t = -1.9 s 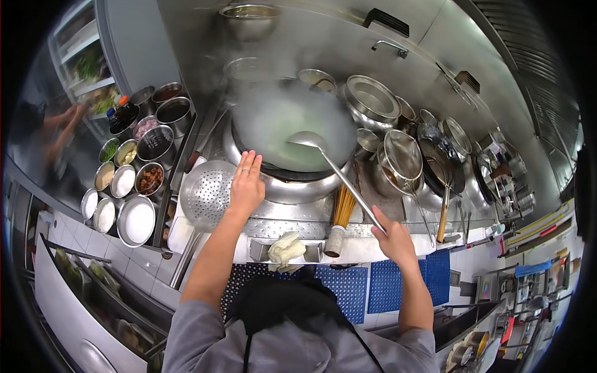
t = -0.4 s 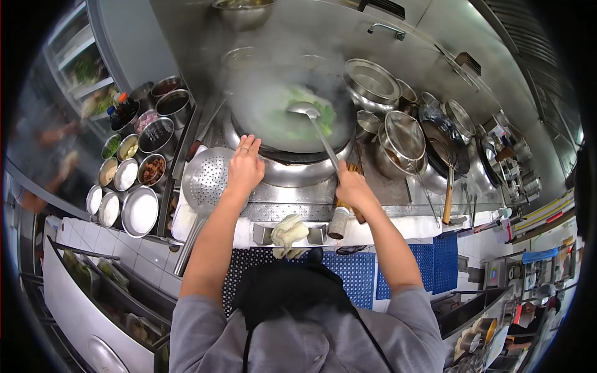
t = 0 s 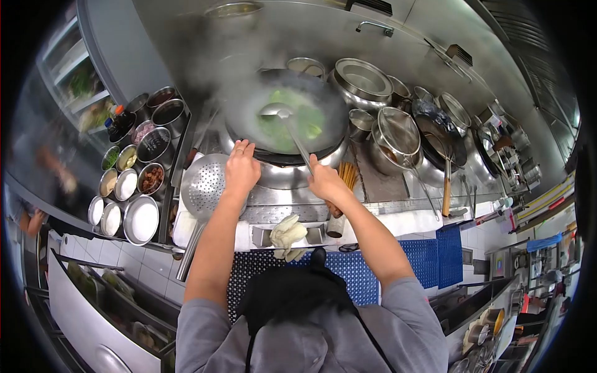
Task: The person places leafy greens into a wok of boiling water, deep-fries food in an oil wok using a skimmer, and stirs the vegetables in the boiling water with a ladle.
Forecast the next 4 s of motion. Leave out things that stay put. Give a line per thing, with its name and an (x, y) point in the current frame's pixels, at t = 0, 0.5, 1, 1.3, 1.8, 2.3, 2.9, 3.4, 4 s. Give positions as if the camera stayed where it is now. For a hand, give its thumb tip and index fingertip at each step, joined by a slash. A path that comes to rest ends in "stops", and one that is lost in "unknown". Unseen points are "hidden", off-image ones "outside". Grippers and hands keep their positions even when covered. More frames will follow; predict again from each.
long steel ladle with wooden handle: (304, 153) (309, 165) (324, 135) (298, 132) (305, 160) (304, 160) (306, 137) (306, 137) (310, 140)
left hand: (251, 159)/(251, 145) (254, 158)/(251, 144) (253, 162)/(251, 144) (251, 164)/(250, 144) (251, 163)/(250, 145) (251, 161)/(250, 145) (265, 151)/(257, 148) (260, 149)/(259, 149) (266, 148)/(261, 148)
right hand: (312, 177)/(316, 160) (322, 209)/(327, 184) (316, 151)/(326, 140) (300, 156)/(306, 138) (318, 191)/(317, 166) (314, 188)/(315, 165) (306, 164)/(316, 147) (301, 168)/(309, 150) (307, 174)/(308, 165)

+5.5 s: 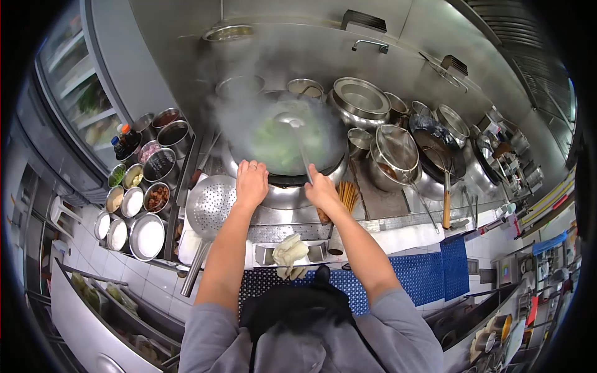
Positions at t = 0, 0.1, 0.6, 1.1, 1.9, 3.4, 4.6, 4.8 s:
long steel ladle with wooden handle: (305, 160) (300, 162) (303, 177) (324, 181) (319, 180) (325, 176) (323, 183) (322, 181)
crumpled pale yellow cloth: (290, 251) (290, 251) (290, 251) (290, 251) (290, 251) (258, 168) stops
left hand: (266, 172)/(263, 168) (265, 172)/(262, 169) (266, 172)/(262, 169) (264, 172)/(262, 171) (283, 207)/(276, 190) (263, 173)/(256, 158) (269, 174)/(259, 165) (269, 173)/(259, 164)
right hand: (309, 186)/(313, 166) (305, 187)/(308, 166) (312, 206)/(313, 181) (337, 212)/(338, 190) (343, 211)/(333, 186) (325, 203)/(331, 181) (328, 219)/(335, 197) (325, 218)/(332, 196)

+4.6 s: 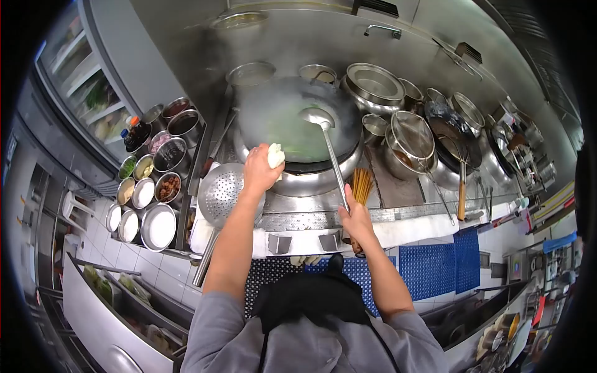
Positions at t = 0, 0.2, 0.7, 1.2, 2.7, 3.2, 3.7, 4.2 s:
long steel ladle with wooden handle: (337, 171) (336, 169) (322, 156) (384, 161) (313, 164) (345, 150) (333, 154) (348, 150)
crumpled pale yellow cloth: (274, 157) (274, 156) (273, 157) (274, 156) (254, 170) (269, 158) (278, 162) (279, 166)
left hand: (282, 162)/(271, 153) (282, 161)/(271, 151) (283, 162)/(271, 151) (283, 159)/(271, 149) (242, 151)/(257, 160) (268, 145)/(270, 148) (275, 151)/(276, 152) (280, 151)/(282, 156)
right hand: (342, 208)/(349, 185) (339, 207)/(347, 184) (342, 182)/(335, 157) (406, 195)/(397, 169) (329, 194)/(326, 172) (353, 178)/(355, 158) (334, 164)/(337, 154) (357, 187)/(360, 165)

